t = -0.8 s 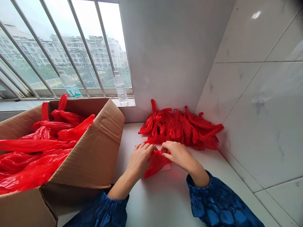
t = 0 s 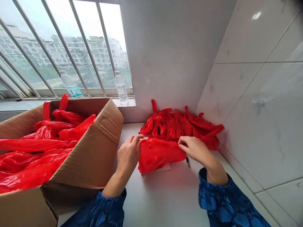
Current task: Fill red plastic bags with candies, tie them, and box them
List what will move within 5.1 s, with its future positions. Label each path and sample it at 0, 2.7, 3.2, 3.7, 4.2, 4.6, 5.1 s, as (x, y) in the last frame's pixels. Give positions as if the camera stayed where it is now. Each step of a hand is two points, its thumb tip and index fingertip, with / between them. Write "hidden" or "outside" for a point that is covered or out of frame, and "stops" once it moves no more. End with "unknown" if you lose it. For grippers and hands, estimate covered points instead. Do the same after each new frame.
red plastic bag with candies: (159, 154) (157, 173) (163, 165) (164, 165) stops
small red wrapped candy: hidden hidden (155, 150) (155, 153) (159, 157) hidden hidden
left hand: (139, 142)/(142, 139) (145, 178)/(145, 145) (151, 159)/(148, 157) (149, 154)/(148, 160) (146, 154)/(148, 156) (151, 161)/(155, 156) (152, 164)/(156, 161)

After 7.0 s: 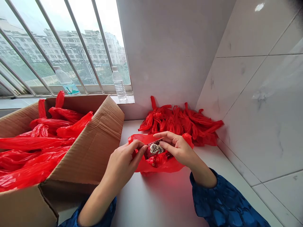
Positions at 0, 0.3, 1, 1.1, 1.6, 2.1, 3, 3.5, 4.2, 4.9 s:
dark red candy with white label: (155, 149) (166, 152) hidden hidden hidden hidden hidden hidden hidden hidden
black and red wrapped candy: hidden hidden hidden hidden (158, 153) (156, 159) (156, 156) (156, 156) (151, 149) (154, 151)
left hand: (145, 147)/(143, 154) (148, 151)/(148, 147) (151, 156)/(151, 150) (150, 156)/(150, 150) (151, 153)/(146, 160) (150, 149)/(143, 159) (148, 148)/(143, 159) (147, 147)/(140, 160) (144, 145)/(136, 157) (150, 146)/(145, 149)
right hand: (159, 142)/(154, 138) (169, 147)/(163, 150) unknown

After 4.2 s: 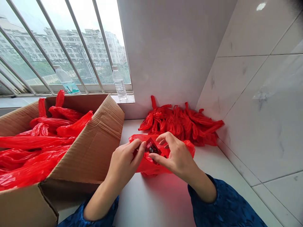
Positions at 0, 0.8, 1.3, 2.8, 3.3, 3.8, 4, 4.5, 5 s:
red plastic bag with candies: (160, 160) (160, 161) (160, 161) (160, 168) (159, 170) stops
red candy with white dots: hidden hidden hidden hidden hidden (153, 160) (154, 157) (155, 151) (155, 149)
left hand: (144, 144)/(136, 157) (150, 146)/(145, 148) (147, 144)/(143, 153) (144, 170)/(148, 144) (145, 175)/(150, 146) (141, 173)/(145, 145) (142, 164)/(143, 144) (151, 155)/(148, 159) (150, 154)/(146, 163)
right hand: (150, 153)/(157, 144) (156, 152)/(150, 141) (152, 155)/(156, 153) (160, 154)/(153, 150) (159, 158)/(152, 155) (158, 163)/(154, 160) (160, 162)/(157, 154) (155, 163)/(154, 145) (154, 157)/(156, 148)

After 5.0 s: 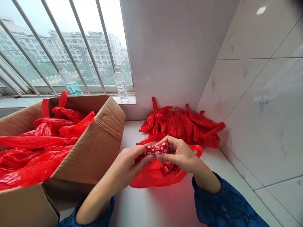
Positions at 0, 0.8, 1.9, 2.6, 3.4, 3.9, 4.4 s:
red plastic bag with candies: (160, 172) (160, 168) (160, 165) (162, 168) (162, 165) (159, 169) (160, 166)
red candy with white dots: (156, 150) (153, 147) (154, 144) (159, 155) (156, 149) (165, 161) (165, 161)
left hand: (152, 155)/(147, 164) (145, 147)/(139, 160) (147, 145)/(141, 157) (154, 152)/(149, 160) (150, 147)/(142, 158) (142, 170)/(150, 162) (135, 169)/(122, 178)
right hand: (156, 158)/(157, 150) (161, 142)/(159, 143) (156, 156)/(152, 137) (158, 147)/(156, 147) (160, 144)/(160, 152) (175, 147)/(171, 145) (200, 151)/(205, 155)

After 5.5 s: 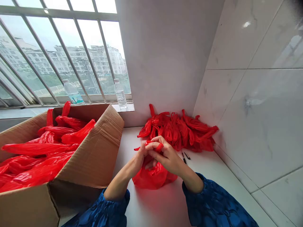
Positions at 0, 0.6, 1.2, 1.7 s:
red plastic bag with candies: (154, 173) (152, 168) (151, 166) (149, 169)
left hand: (146, 142)/(164, 151) (154, 149)/(154, 144) (150, 145)/(151, 145) (135, 137)/(129, 135)
right hand: (149, 151)/(146, 154) (154, 149)/(153, 142) (160, 153)/(157, 157) (180, 191)/(183, 193)

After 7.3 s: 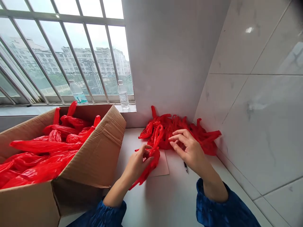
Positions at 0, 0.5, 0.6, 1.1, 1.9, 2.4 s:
left hand: (151, 158)/(152, 152) (150, 155)/(152, 158) (149, 154)/(150, 157) (144, 152)/(145, 156) (143, 150)/(143, 153) (150, 155)/(151, 154)
right hand: (171, 144)/(168, 144) (161, 155)/(159, 155) (163, 154)/(161, 154) (167, 155)/(165, 153) (167, 148)/(170, 152) (155, 152)/(159, 154)

